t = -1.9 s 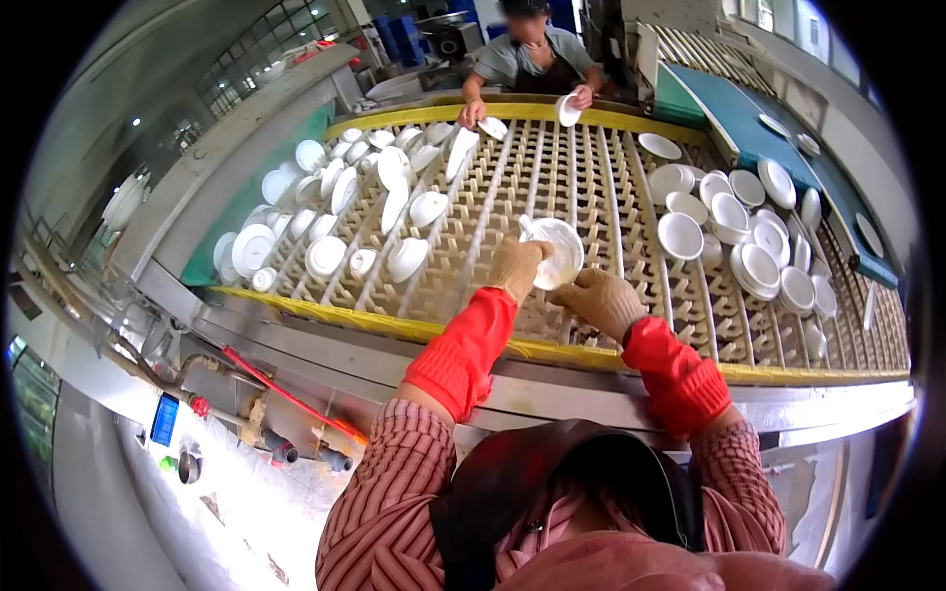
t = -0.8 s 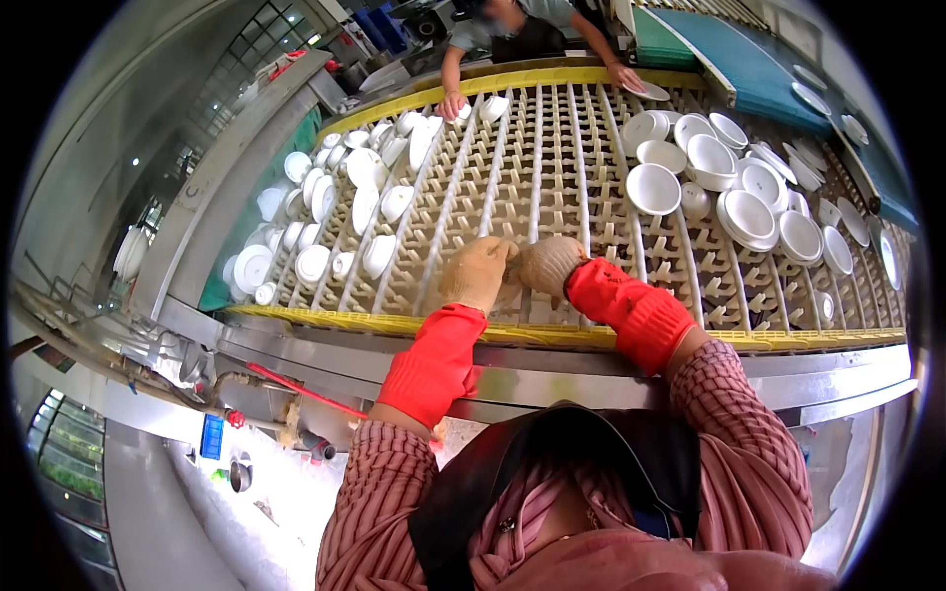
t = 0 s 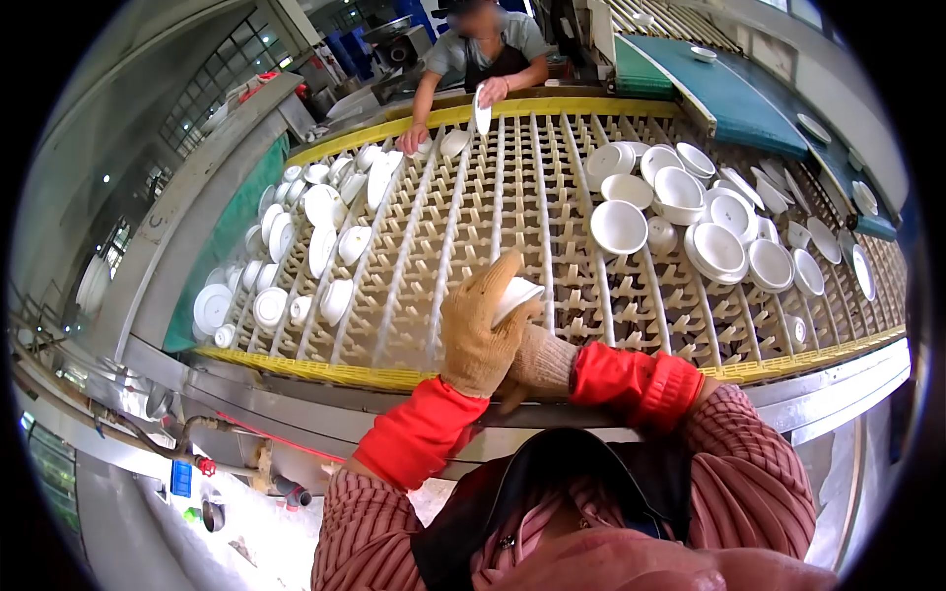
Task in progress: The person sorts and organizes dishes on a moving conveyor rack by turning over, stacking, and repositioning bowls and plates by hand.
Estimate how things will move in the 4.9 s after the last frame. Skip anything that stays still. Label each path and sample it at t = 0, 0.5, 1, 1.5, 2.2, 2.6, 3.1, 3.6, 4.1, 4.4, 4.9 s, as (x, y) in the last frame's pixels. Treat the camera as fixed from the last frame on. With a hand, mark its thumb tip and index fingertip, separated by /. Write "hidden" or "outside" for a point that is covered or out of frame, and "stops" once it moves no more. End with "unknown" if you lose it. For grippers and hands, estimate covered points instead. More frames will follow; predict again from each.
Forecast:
small white bowl: (514, 300) (495, 299) (506, 267) (553, 277) (578, 297) (578, 278) (591, 287) (448, 301) (341, 313) (349, 310) (349, 310)
crumpled plastic wrap: hidden (508, 262) (510, 242) (576, 254) (595, 265) (591, 254) (619, 271) (656, 281) (671, 277) (746, 227) hidden
white bowl: (618, 226) (618, 226) (618, 226) (618, 226) (618, 226) (618, 226) (618, 226) (618, 226) (618, 226) (618, 226) (636, 219)
left hand: (540, 302)/(518, 257) (467, 273)/(485, 277) (505, 281)/(494, 248) (544, 283)/(541, 242) (576, 294)/(579, 269) (561, 282)/(564, 248) (572, 276)/(569, 260) (354, 281)/(333, 263) (401, 297)/(397, 304) (531, 306)/(522, 285) (641, 251)/(634, 238)
right hand: (491, 392)/(465, 346) (503, 286)/(508, 311) (528, 252)/(523, 258) (549, 308)/(537, 287) (589, 288)/(588, 276) (577, 323)/(577, 298) (609, 333)/(604, 317) (668, 290)/(660, 265) (695, 252)/(672, 223) (769, 237)/(760, 205) unknown

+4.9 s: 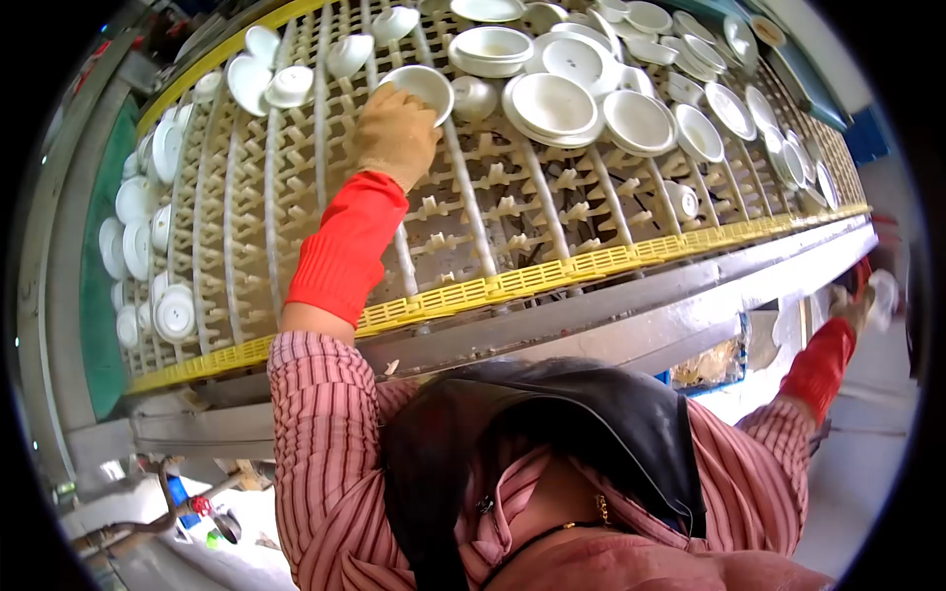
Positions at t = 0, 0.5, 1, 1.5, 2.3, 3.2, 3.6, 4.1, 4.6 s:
white bowl: (420, 95) (238, 203) (237, 237) stops
shallow white bowl: (554, 103) (554, 103) (557, 102) (347, 155) (319, 177) (319, 177) (319, 177) hidden hidden
white bowl: (639, 120) (634, 121) (632, 107) (631, 128) (352, 135) (352, 135) (352, 135) (353, 117) (339, 92)
large white plate: (544, 133) (544, 133) (544, 133) (544, 133) (548, 113) (489, 201) (352, 227) (372, 199) (372, 199)
round white plate: (572, 62) (572, 62) (572, 62) (572, 62) (572, 62) (572, 62) (576, 85) (513, 66) (439, 104)
deep white bowl: (698, 133) (698, 133) (698, 133) (698, 133) (698, 133) (698, 133) (698, 133) (698, 133) (677, 154)
left hand: (440, 130)/(428, 116) (204, 178)/(214, 171) (556, 146)/(529, 108) (330, 102)/(338, 110) (492, 82)/(468, 56) (460, 186)/(452, 168) (322, 202)/(276, 191) (360, 119)/(322, 100) (315, 97)/(307, 87)
right hand: (860, 270)/(862, 266) (642, 146)/(642, 91) (622, 132)/(622, 117) (620, 121)/(622, 119) (576, 144)/(569, 94) (526, 250)/(484, 201) (578, 82)/(602, 45) (539, 58)/(532, 43) (645, 158)/(631, 105)

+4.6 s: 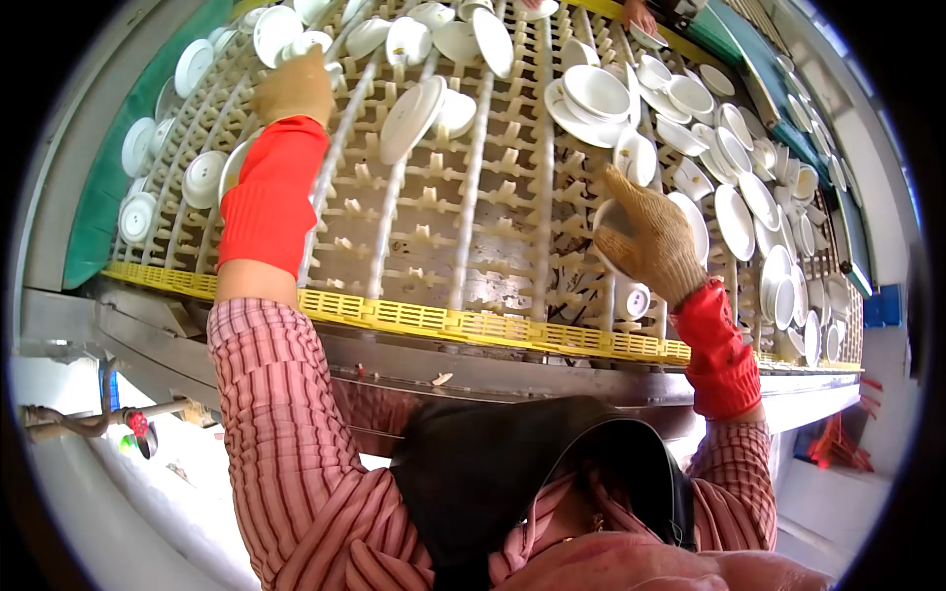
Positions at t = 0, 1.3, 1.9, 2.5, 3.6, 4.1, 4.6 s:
white bowl: (331, 77) (336, 108) stops
deep white bowl: (618, 236) (654, 251) (566, 210) stops
deep white bowl: (687, 229) (687, 229) (693, 222) (596, 142) stops
white oval plate: (522, 83) (522, 83) (560, 92) (498, 101) (552, 106) stops
round white plate: hidden (632, 97) (632, 97) (632, 97) (633, 98) (659, 90) (398, 196)
white oval plate: (735, 220) (735, 220) (735, 220) (735, 220) (729, 212) (741, 220) (669, 184)
left hand: (306, 75)/(308, 63) (554, 130)/(535, 131) (573, 120)/(561, 112) (551, 112)/(497, 113) (655, 85)/(605, 85) (674, 113)/(650, 95) (424, 212)/(393, 214)
right hand: (603, 236)/(609, 173) (660, 244)/(643, 243) (683, 254)/(691, 249) (696, 179)/(682, 163) (724, 246)/(732, 212) (748, 245)/(751, 222) (735, 209)/(738, 177)

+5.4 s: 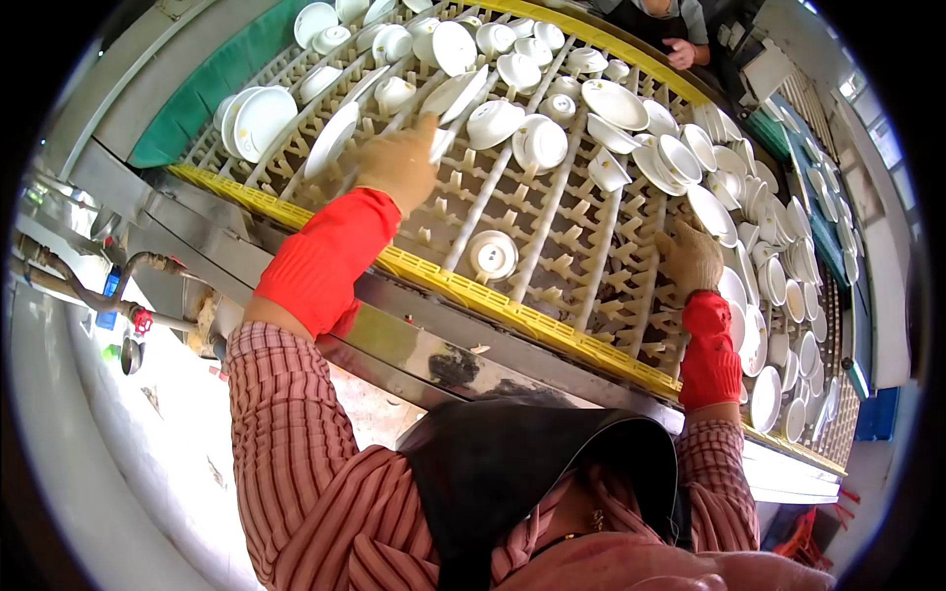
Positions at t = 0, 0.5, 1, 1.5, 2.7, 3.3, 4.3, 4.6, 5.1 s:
deep white bowl: (436, 145) (425, 172) (417, 184) (417, 184) (417, 184) (417, 184) (417, 184) hidden hidden
shallow white bowl: (610, 134) (610, 134) (611, 125) (561, 170) (446, 191) stops
small white cup: (608, 170) (608, 170) (608, 170) (608, 170) (613, 203) (576, 230) (566, 229) stops
white oval plate: (711, 214) (711, 214) (711, 214) (711, 214) (711, 214) (714, 217) (618, 171) (604, 154) (658, 190)
stained white plate: hidden hidden (727, 268) (727, 268) (727, 268) (727, 268) (711, 250) (707, 247) (740, 259)
left hand: (429, 158)/(423, 125) (452, 194)/(435, 158) (629, 158)/(620, 140) (568, 136)/(582, 134) (623, 252)/(634, 226) (616, 202)/(607, 216) (663, 177)/(664, 153) (656, 164)/(648, 152) (687, 194)/(652, 187)
right hand: (661, 235)/(677, 223) (684, 273)/(701, 243) (704, 309)/(719, 277) (714, 338)/(723, 306) (726, 272)/(744, 245) (708, 236)/(718, 239) (704, 293)/(718, 257) (700, 285)/(718, 261) (766, 253)/(756, 261)

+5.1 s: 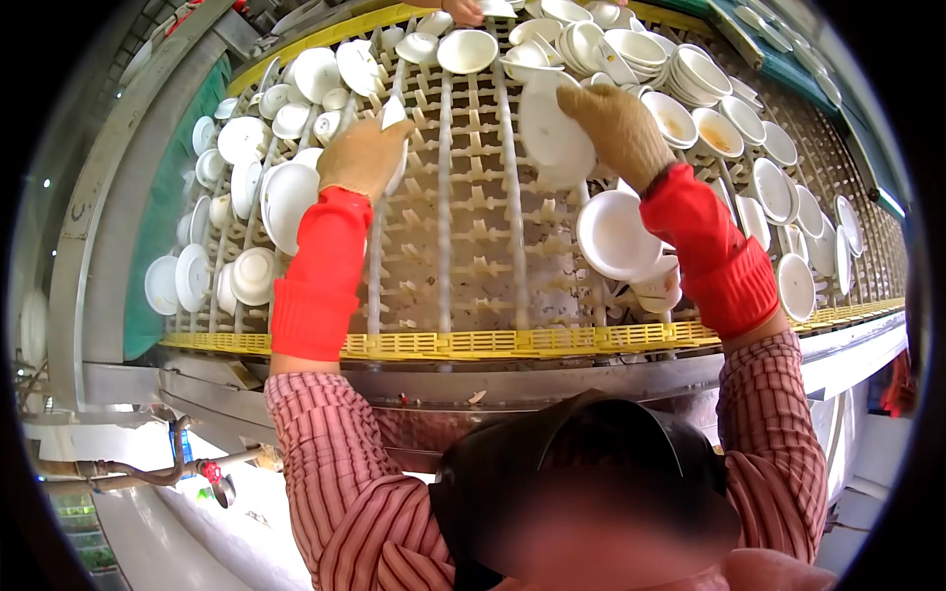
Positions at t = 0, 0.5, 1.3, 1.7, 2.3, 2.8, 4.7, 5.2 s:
stained white plate: (556, 129) (448, 127) stops
white bowl: (618, 233) (618, 233) (467, 244) stops
white plate with food scraps: (662, 205) (662, 205) (662, 205) (683, 215) (442, 218) (396, 256) stops
white bowl: hidden (669, 119) (669, 119) (663, 115) (683, 173) (683, 164) (570, 197) (570, 197)
large white plate: hidden (721, 289) (721, 289) (721, 289) (721, 289) (721, 289) (742, 287) (746, 266)
left hand: (410, 123)/(390, 144) (521, 224)/(515, 172) (475, 186)/(443, 183) (645, 233)/(656, 213) (414, 211)/(416, 210) (648, 298)/(616, 226) (714, 293)/(730, 276) (719, 306)/(716, 291)
right hand: (561, 96)/(573, 115) (575, 155)/(587, 119) (557, 95)/(542, 81) (651, 139)/(654, 108) (663, 192)/(666, 184) (668, 206)/(670, 186) (614, 125)/(623, 107) (721, 192)/(715, 176)

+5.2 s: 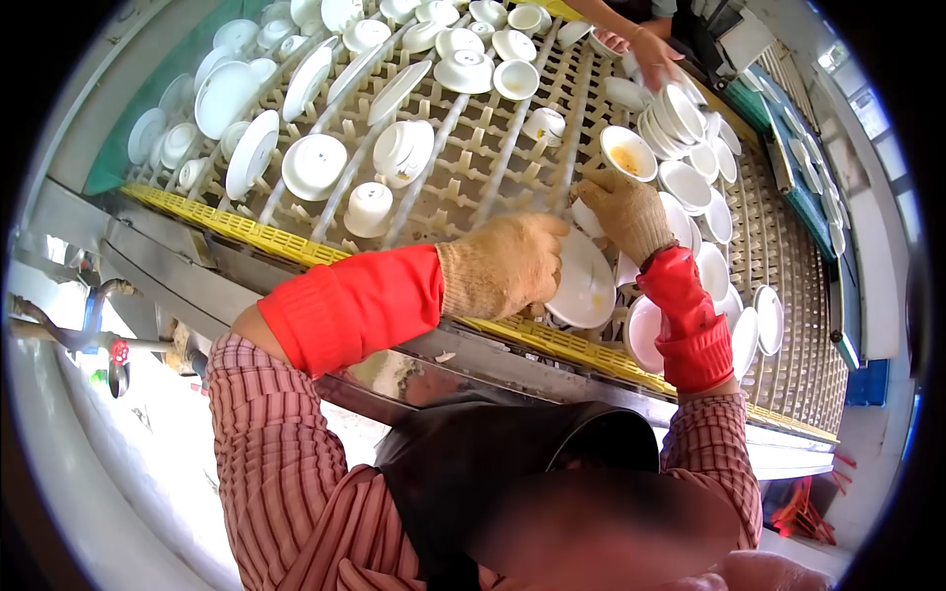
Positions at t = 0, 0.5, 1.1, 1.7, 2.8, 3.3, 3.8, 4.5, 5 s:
large white plate: (579, 276) (531, 215) (501, 178) hidden (502, 180) stops
white bowl with orange stain: (628, 154) (616, 143) (623, 162) (557, 189) hidden (524, 102) stops
white bowl: hidden (621, 247) (621, 247) (621, 247) (621, 247) (646, 244) (550, 254) (566, 266) hidden
white bowl: hidden hidden hidden (664, 229) (672, 217) (557, 185) stops
wide white bowl: (647, 334) (647, 334) (647, 334) (647, 334) (647, 334) (647, 334) (647, 334) (661, 336) (589, 215)
white bowl: hidden hidden hidden (696, 187) (696, 187) (696, 187) (696, 187) (715, 201) (685, 180)
left hand: (525, 302)/(526, 285) (536, 153)/(533, 162) (516, 155)/(500, 149) (564, 210)/(549, 166) (604, 260)/(629, 225) (641, 254)/(655, 240) (541, 265)/(571, 221) (646, 357)/(652, 340) (605, 229)/(587, 217)
right hand: (577, 192)/(588, 182) (598, 145)/(620, 125) (628, 162)/(632, 131) (656, 255)/(666, 228) (670, 213)/(673, 194) (678, 181)/(684, 151) (711, 239)/(713, 244) (729, 218)/(741, 198) (676, 208)/(685, 184)

